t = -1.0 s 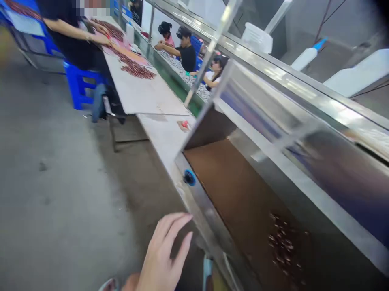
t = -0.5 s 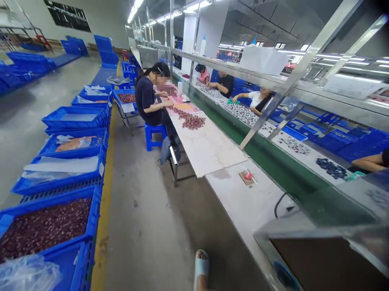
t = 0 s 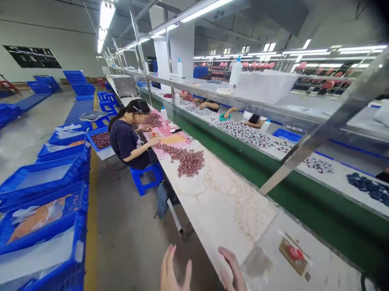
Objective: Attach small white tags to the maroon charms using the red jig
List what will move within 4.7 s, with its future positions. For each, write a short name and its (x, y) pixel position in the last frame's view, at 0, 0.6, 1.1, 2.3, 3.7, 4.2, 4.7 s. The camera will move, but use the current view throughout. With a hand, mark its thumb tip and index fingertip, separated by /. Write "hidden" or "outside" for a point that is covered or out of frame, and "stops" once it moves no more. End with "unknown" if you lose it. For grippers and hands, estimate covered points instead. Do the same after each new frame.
handful of maroon charms: (191, 165) (191, 163) (190, 162) (216, 171) hidden hidden hidden

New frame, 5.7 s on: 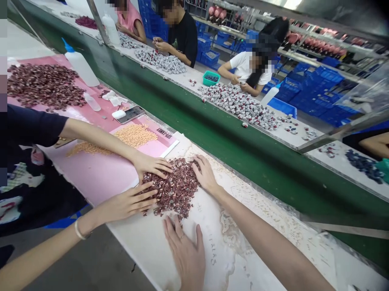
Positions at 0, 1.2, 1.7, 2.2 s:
handful of maroon charms: (176, 188) (188, 202) (255, 234) outside
left hand: (142, 205)/(147, 198) (187, 188)/(183, 180) (251, 221)/(243, 209) outside
right hand: (193, 165)/(192, 158) (190, 183)/(187, 179) (255, 217)/(249, 209) outside

